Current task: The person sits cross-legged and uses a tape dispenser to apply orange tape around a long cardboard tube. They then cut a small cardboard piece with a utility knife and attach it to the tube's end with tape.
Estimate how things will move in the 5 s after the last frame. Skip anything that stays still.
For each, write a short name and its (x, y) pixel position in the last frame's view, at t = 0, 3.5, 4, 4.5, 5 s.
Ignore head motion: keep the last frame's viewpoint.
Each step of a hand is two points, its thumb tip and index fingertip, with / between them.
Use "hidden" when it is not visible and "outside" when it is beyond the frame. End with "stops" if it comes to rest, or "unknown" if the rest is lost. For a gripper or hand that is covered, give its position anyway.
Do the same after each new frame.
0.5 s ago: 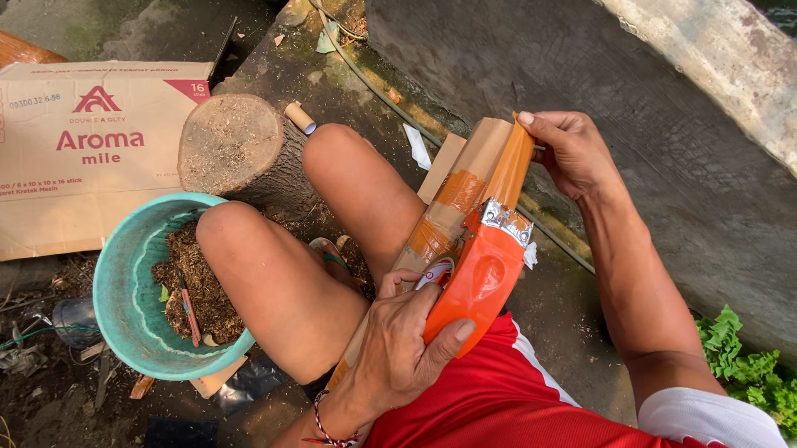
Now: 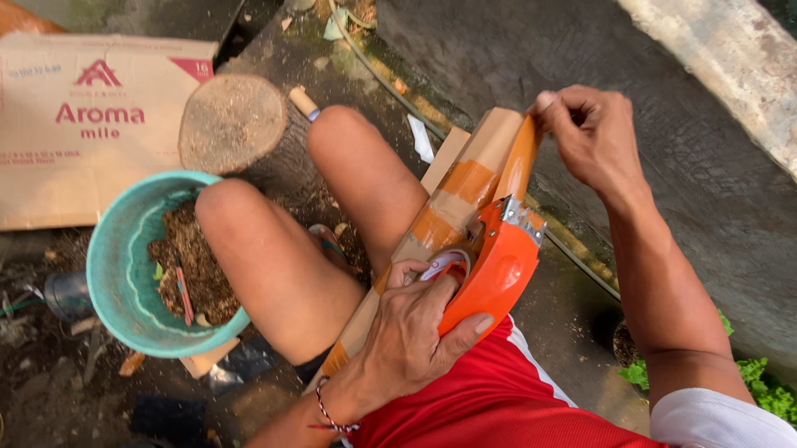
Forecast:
orange tape dispenser: (489, 274) outside outside hidden hidden
long taped cardboard tube: (446, 214) hidden hidden (393, 245) (408, 214)
left hand: (489, 321)/(461, 289) outside outside (293, 393)/(275, 385) (306, 384)/(287, 369)

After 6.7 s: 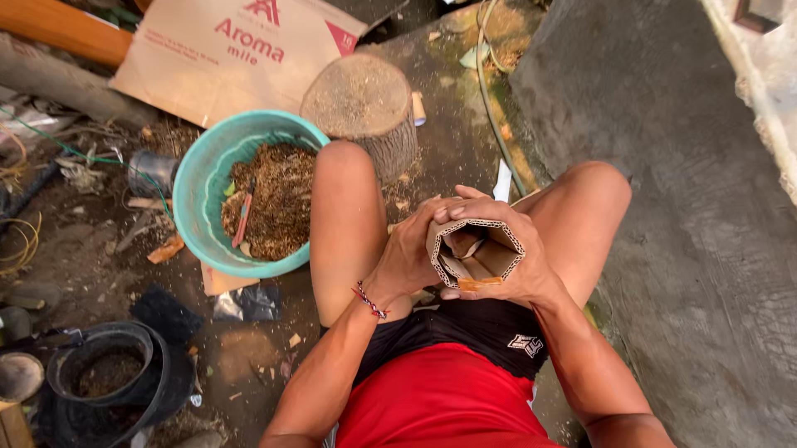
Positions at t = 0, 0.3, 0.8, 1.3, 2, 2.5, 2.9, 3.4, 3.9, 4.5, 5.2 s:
long taped cardboard tube: (476, 249) (456, 256) (465, 261) (459, 252) (455, 252) (477, 236) (505, 132) (431, 151) (439, 176) (428, 145) (394, 214)
left hand: (464, 258)/(454, 204) (456, 255)/(446, 208) (469, 268)/(454, 217) (465, 256)/(449, 217) (468, 259)/(446, 217) (475, 271)/(452, 206) (461, 251)/(423, 197) (411, 185)/(436, 184) (390, 229)/(399, 181) (410, 251)/(371, 195) (403, 238)/(361, 203)
right hand: (448, 294)/(458, 216) (436, 314)/(444, 232) (462, 325)/(501, 226) (425, 357)/(446, 256) (447, 320)/(464, 270) (449, 271)/(464, 194) (631, 18)/(610, 17) (422, 91)/(445, 66) (445, 111)/(448, 110) (411, 171)/(421, 133) (421, 269)/(408, 192)

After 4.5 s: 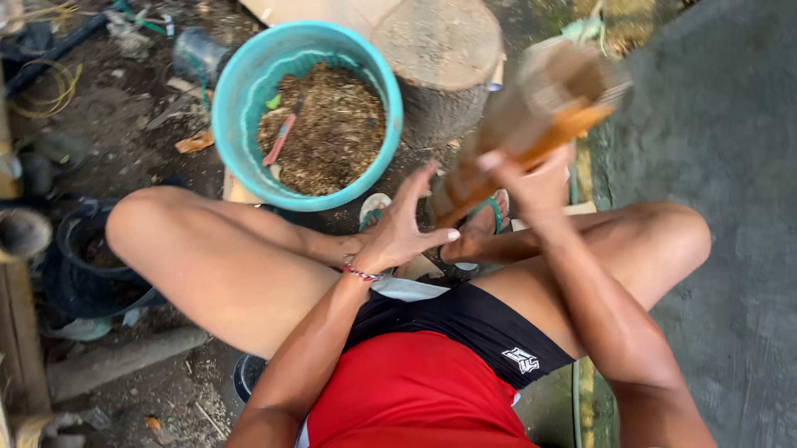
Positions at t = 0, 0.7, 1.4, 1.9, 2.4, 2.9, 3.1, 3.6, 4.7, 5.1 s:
long taped cardboard tube: (523, 131) (424, 201) (450, 174) (542, 141) (524, 131) (518, 144) (508, 146) (493, 163) (559, 140) (500, 187)
left hand: (453, 237)/(430, 163) (452, 222)/(421, 172) (484, 203)/(449, 142) (539, 171)/(518, 104) (467, 202)/(454, 161) (478, 198)/(461, 151) (467, 215)/(445, 178) (467, 226)/(446, 179) (471, 254)/(467, 187) (499, 240)/(484, 167)
right hand: (494, 156)/(518, 113) (465, 266)/(478, 177) (590, 282)/(621, 244) (642, 267)/(648, 235) (633, 316)/(652, 294) (626, 334)/(654, 323) (609, 286)/(638, 280) (590, 247)/(619, 245) (776, 112)/outside (520, 249)/(541, 243)

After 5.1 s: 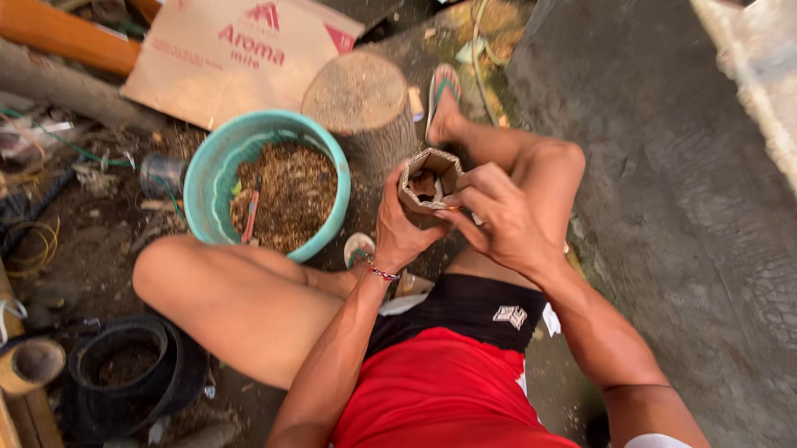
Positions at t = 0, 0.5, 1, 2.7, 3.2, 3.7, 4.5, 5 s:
long taped cardboard tube: (430, 184) (428, 220) (377, 222) (384, 261) stops
square cardboard sheet: (528, 223) (528, 223) (527, 240) (377, 60) (399, 111) (378, 122) (383, 130) (362, 86)
pink utility knife: (250, 215) (250, 215) (250, 215) (250, 215) (249, 199) (252, 209) (262, 130) (329, 97)
left hand: (440, 224)/(404, 170) (448, 233)/(420, 189) (395, 228)/(362, 205) (274, 180)/(249, 172) (265, 209)/(242, 203) (257, 225)/(245, 224) (275, 146)/(280, 141) (330, 120)/(341, 114)
right hand: (444, 215)/(454, 203) (450, 233)/(458, 202) (544, 248)/(562, 261) (401, 65)/(408, 47) (413, 81)/(413, 67) (377, 159)/(360, 145) (375, 126)/(380, 102) (369, 76)/(376, 60)

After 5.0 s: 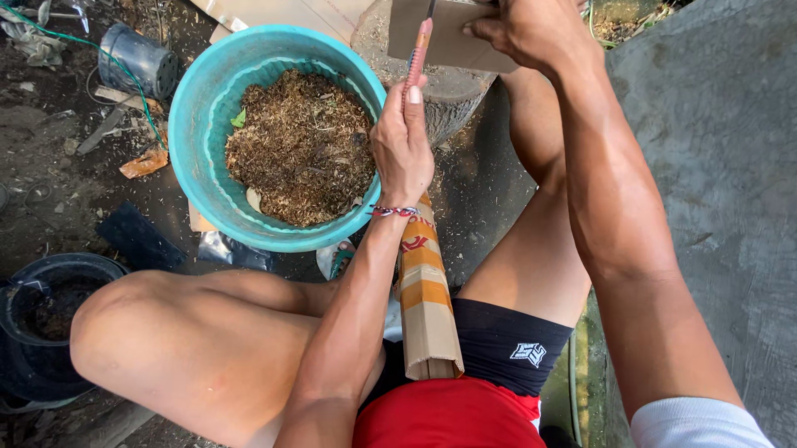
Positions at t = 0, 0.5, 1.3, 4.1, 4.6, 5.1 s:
square cardboard sheet: (448, 31) (446, 26) (442, 18) (463, 18) (469, 29) (502, 51)
pink utility knife: (418, 52) (420, 49) (423, 45) (422, 74) (419, 89) (417, 86)
left hand: (411, 90)/(422, 79) (414, 86)/(420, 76) (419, 79)/(413, 68) (424, 90)/(410, 90) (415, 105)/(412, 116) (415, 99)/(414, 102)

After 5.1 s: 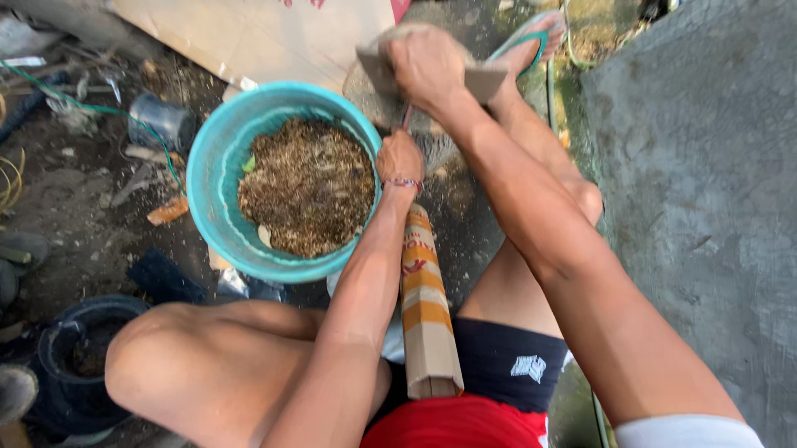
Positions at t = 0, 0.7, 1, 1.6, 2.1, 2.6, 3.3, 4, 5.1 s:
long taped cardboard tube: (425, 301) (425, 301) (425, 301) (425, 301) (472, 273) (441, 284) (447, 292) (444, 295) (446, 308)
square cardboard sheet: (471, 82) (477, 67) (482, 101) (495, 182) (509, 270) stops
small cardboard strip: (377, 68) (383, 42) (475, 90) (459, 145) (559, 241) (489, 278) (469, 274) (484, 296) (474, 287)
pink utility knife: (406, 117) (407, 136) (396, 184) (394, 297) (427, 226) (383, 223) (391, 209) (407, 222) (393, 228)
left hand: (404, 129)/(404, 132) (403, 151)/(404, 160) (401, 202)/(385, 209) (414, 331)/(399, 305) (454, 263)/(438, 262) (407, 252)/(424, 241) (444, 249)/(435, 239) (443, 261)/(439, 252) (440, 260)/(429, 264)
right hand: (379, 57)/(383, 51) (389, 24)/(397, 32) (395, 82)/(394, 78) (491, 159)/(484, 156) (591, 301)/(633, 263) (514, 324)/(541, 288) (470, 328)/(482, 272) (485, 344)/(490, 295) (461, 329)/(504, 267)

